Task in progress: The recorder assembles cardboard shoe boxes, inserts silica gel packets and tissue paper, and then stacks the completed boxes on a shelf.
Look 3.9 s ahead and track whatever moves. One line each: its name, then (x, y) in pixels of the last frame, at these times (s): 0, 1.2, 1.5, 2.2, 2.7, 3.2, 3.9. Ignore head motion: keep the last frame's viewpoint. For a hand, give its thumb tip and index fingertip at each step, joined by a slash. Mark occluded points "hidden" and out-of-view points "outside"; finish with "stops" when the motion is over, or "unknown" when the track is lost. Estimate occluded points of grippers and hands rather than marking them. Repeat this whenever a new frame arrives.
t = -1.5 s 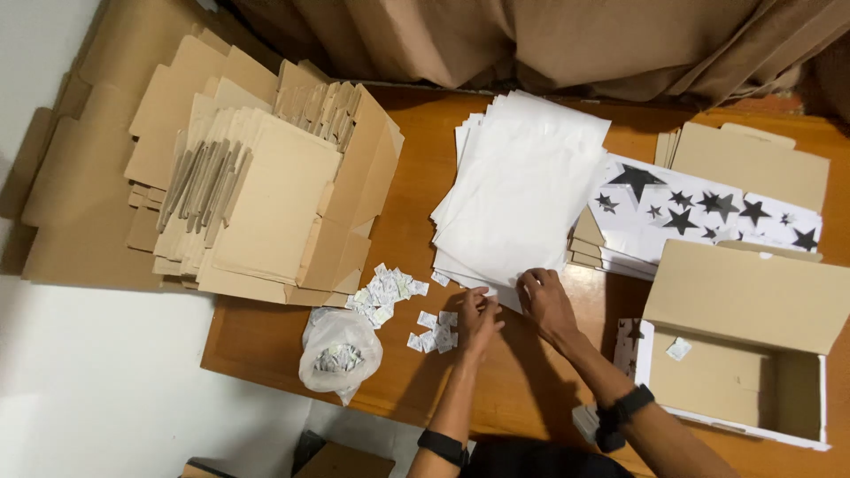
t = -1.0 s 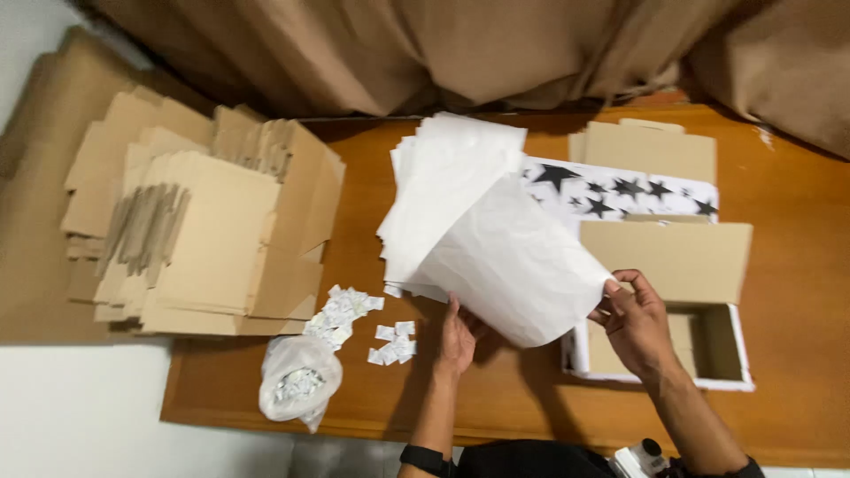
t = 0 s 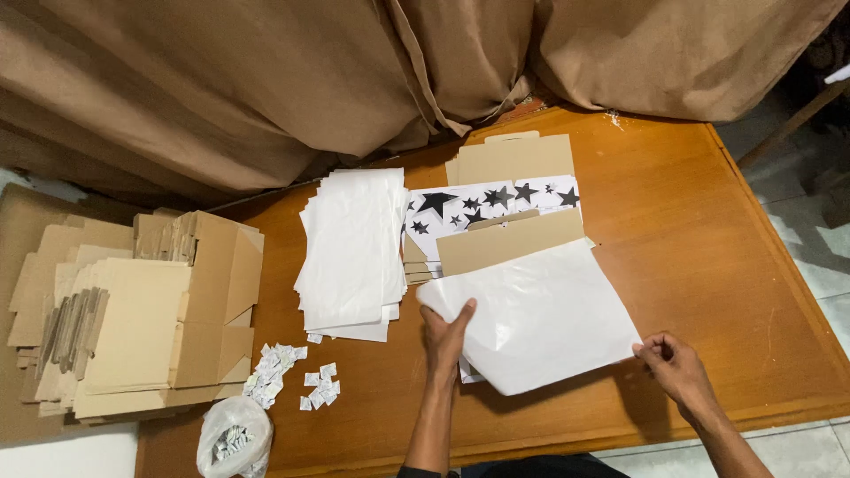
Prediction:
white tissue paper sheet: (534, 315) (563, 284) (564, 283) (563, 279) (545, 309) stops
left hand: (476, 301)/(446, 294) (494, 307)/(453, 288) (495, 306)/(460, 286) (527, 315)/(529, 285) (519, 329)/(516, 289) (531, 349)/(514, 291) (531, 316)/(519, 295)
right hand: (636, 347)/(641, 353) (580, 314)/(582, 276) (577, 314)/(581, 272) (564, 310)/(552, 276) (555, 316)/(539, 291) (566, 303)/(543, 279) (566, 308)/(550, 284)

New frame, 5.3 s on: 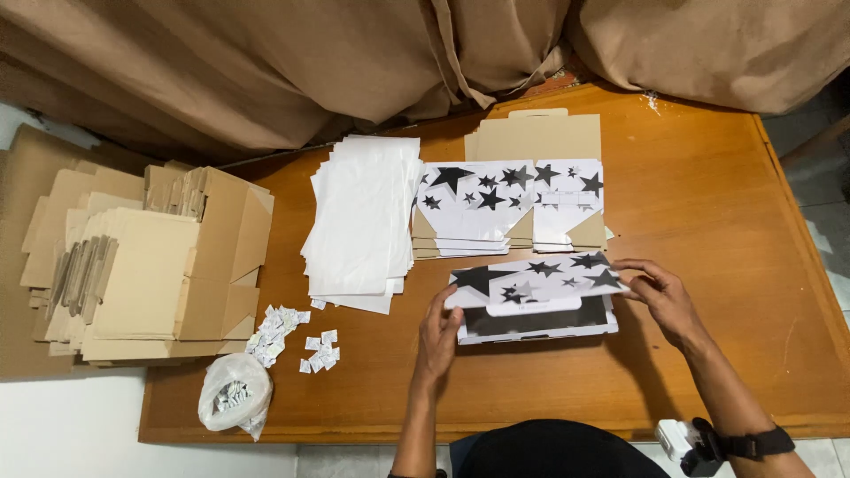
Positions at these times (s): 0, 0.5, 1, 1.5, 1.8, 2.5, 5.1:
star-patterned shoe box: (534, 300) (546, 302) (543, 297) (543, 290) (541, 291) (539, 282) outside
left hand: (457, 309)/(456, 288) (503, 341)/(475, 309) (521, 336)/(519, 311) (515, 328)/(522, 319) (520, 330)/(524, 317) (518, 334)/(522, 318) outside
right hand: (629, 278)/(616, 267) (588, 329)/(600, 293) (567, 338)/(563, 305) (568, 333)/(560, 307) (569, 331)/(558, 308) (559, 335)/(536, 320) (451, 432)/(426, 387)

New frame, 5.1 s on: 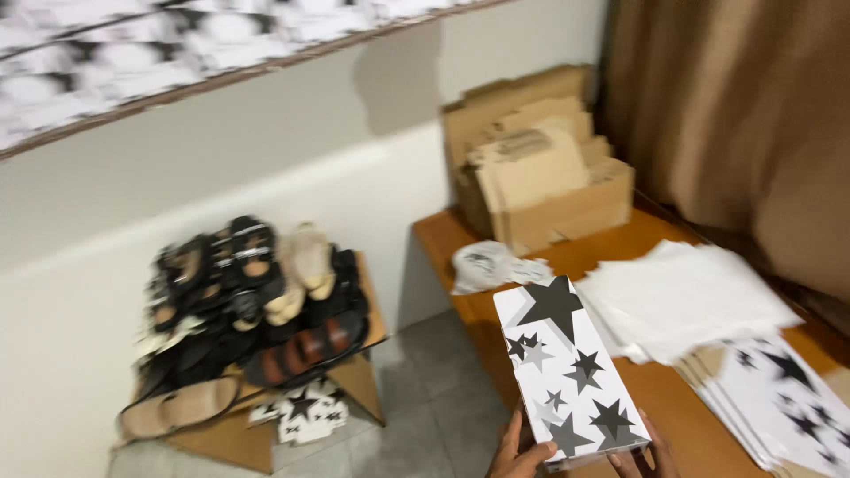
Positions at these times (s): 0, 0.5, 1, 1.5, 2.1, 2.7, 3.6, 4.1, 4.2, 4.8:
star-patterned shoe box: (571, 372) (403, 352) (316, 290) (200, 133) outside outside outside outside outside hidden
left hand: (548, 443)/(526, 405) (399, 434)/(371, 401) (342, 419)/(271, 377) (209, 252)/(92, 204) outside outside outside (36, 147)/outside (146, 216)/(112, 191) (240, 349)/(277, 323)
right hand: (600, 449)/(621, 413) (460, 410)/(472, 367) (400, 353)/(410, 305) unknown

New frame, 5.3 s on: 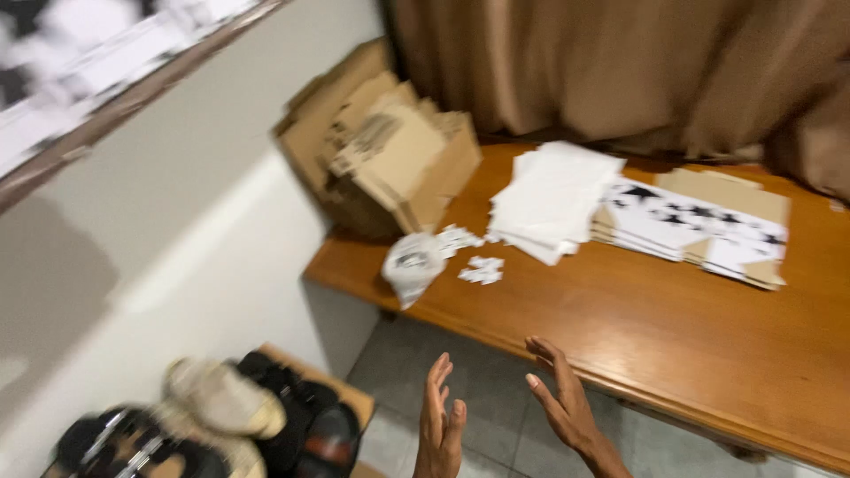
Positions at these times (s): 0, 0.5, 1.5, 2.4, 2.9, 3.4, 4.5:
star-patterned shoe box: (697, 226) (697, 226) (697, 226) (688, 208) (682, 203) (694, 195) (721, 220)
left hand: (458, 398)/(443, 357) (679, 344)/(641, 313) (655, 253)/(644, 248) (669, 250)/(660, 253) (675, 260)/(669, 264) (674, 259)/(667, 266) (672, 256)/(675, 229)
right hand: (530, 375)/(535, 338) (727, 364)/(735, 338) (725, 301)/(744, 294) (706, 263)/(727, 251) (687, 249)/(706, 234) (720, 237)/(719, 230) (769, 260)/(790, 262)

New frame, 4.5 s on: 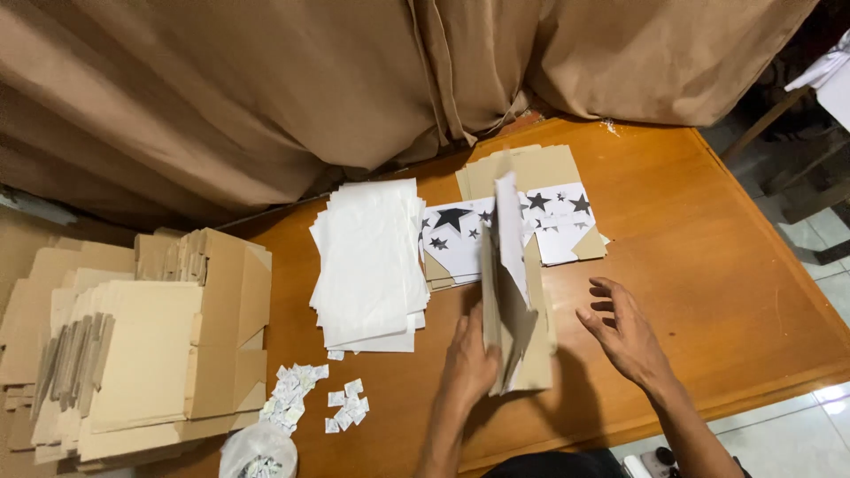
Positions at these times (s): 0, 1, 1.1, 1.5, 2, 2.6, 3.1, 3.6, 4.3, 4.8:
star-patterned shoe box: (511, 285) (526, 319) (525, 319) (519, 323) (516, 322) (522, 335) (522, 331) (522, 329) (532, 326) (538, 316)
left hand: (491, 346)/(476, 302) (510, 351)/(480, 306) (518, 352)/(482, 304) (525, 353)/(503, 312) (523, 350)/(503, 312) (523, 352)/(499, 313) (524, 353)/(499, 313) (528, 352)/(502, 312) (532, 316)/(486, 290) (531, 303)/(486, 282)
right hand: (579, 310)/(596, 281) (555, 362)/(547, 311) (545, 369)/(541, 316) (535, 396)/(528, 322) (546, 392)/(537, 350) (546, 378)/(547, 369) (543, 370)/(554, 358) (539, 368)/(544, 354) (557, 283)/(557, 258) (548, 250)/(521, 231)

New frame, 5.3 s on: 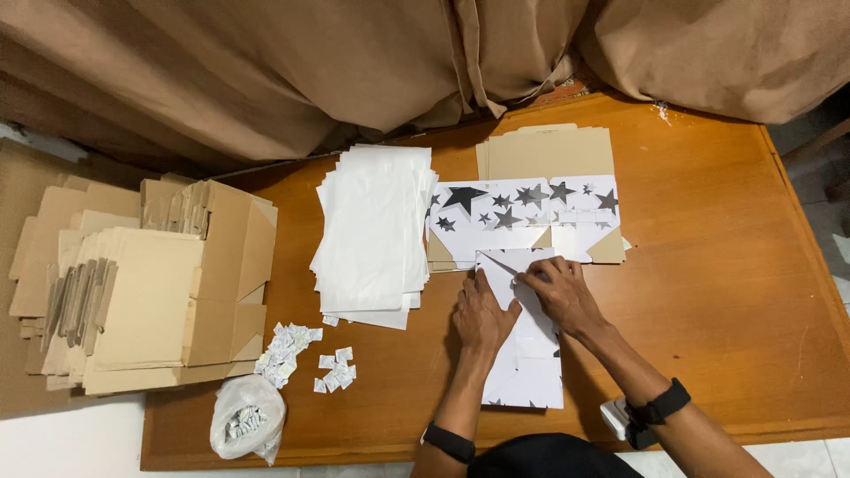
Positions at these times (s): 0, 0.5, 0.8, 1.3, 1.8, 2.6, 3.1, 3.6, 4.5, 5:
star-patterned shoe box: (521, 327) (522, 326) (525, 327) (526, 327) (523, 336) (568, 298) (565, 300) (570, 301) (562, 346) (565, 354)
left hand: (517, 304)/(478, 272) (518, 304)/(479, 273) (519, 302)/(479, 273) (519, 297)/(482, 270) (547, 288)/(516, 249) (535, 290)/(494, 250) (501, 328)/(475, 280) (482, 317)/(479, 268) (510, 318)/(493, 277) (526, 337)/(490, 287)
right hand: (540, 288)/(519, 274) (531, 299)/(518, 284) (533, 301)/(520, 280) (564, 309)/(560, 286) (570, 364)/(569, 376) (623, 350)/(646, 330) (615, 345)/(662, 315) (642, 334)/(663, 298) (624, 334)/(640, 313) (624, 335)/(643, 317)

